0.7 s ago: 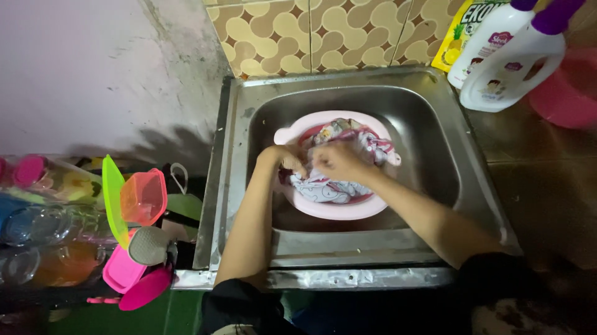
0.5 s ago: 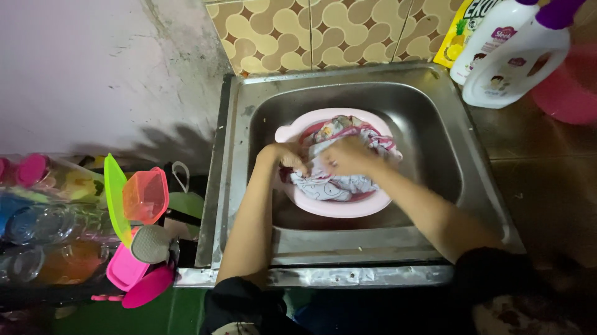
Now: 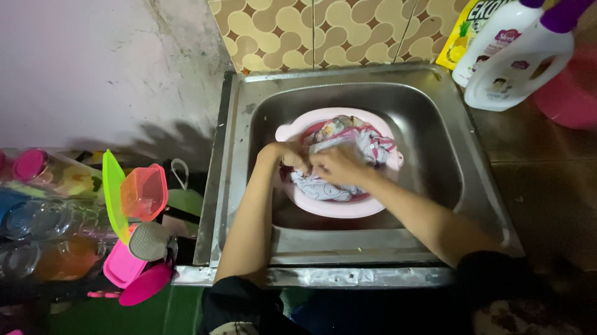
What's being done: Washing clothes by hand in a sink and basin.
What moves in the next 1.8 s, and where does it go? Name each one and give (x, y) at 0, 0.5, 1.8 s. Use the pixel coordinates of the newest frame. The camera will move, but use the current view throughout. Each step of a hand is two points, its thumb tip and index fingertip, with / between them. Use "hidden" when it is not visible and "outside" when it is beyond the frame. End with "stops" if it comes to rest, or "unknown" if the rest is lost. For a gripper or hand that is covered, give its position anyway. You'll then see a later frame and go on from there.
wet white patterned garment with pink trim: (343, 163) (337, 163) (335, 149)
left hand: (308, 177)/(305, 172) (313, 177)/(308, 174) (310, 106)/(306, 102)
right hand: (318, 166)/(322, 166) (352, 140)/(358, 147) (374, 99)/(378, 99)

